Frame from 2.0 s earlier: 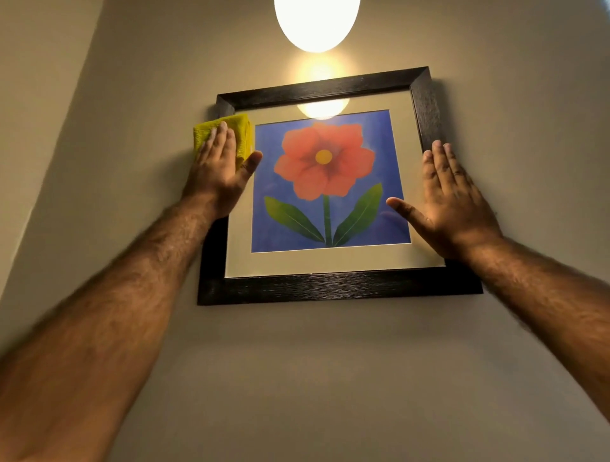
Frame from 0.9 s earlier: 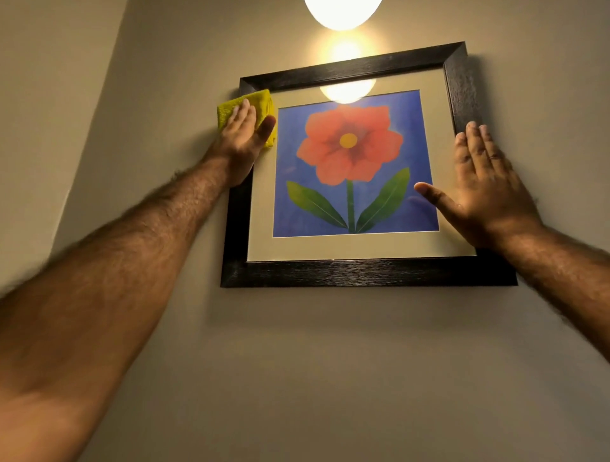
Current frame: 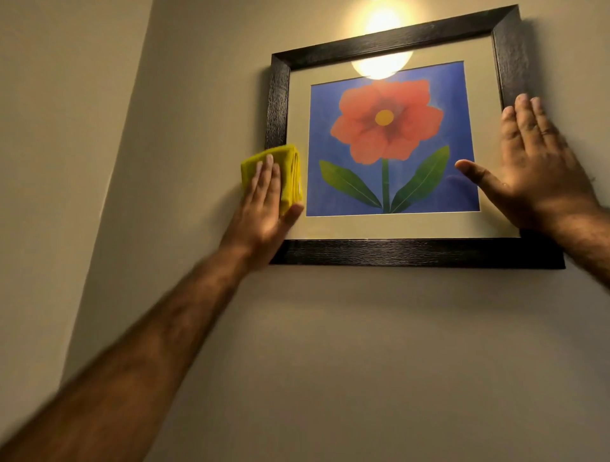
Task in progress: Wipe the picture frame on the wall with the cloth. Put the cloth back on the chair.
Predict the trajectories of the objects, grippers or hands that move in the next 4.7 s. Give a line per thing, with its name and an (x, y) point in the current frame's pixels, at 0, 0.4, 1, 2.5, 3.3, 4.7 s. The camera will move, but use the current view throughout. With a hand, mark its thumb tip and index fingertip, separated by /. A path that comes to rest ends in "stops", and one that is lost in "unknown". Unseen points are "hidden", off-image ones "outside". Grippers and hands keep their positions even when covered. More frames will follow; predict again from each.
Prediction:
folded yellow cloth: (272, 178) (277, 91) (269, 213) (267, 195) outside hidden
left hand: (300, 195)/(273, 158) (309, 105)/(278, 86) (303, 247)/(273, 196) (251, 180)/(243, 174) outside unknown
right hand: (465, 161)/(519, 106) (464, 161)/(518, 105) (463, 161)/(519, 106) (434, 175)/(482, 119) outside unknown

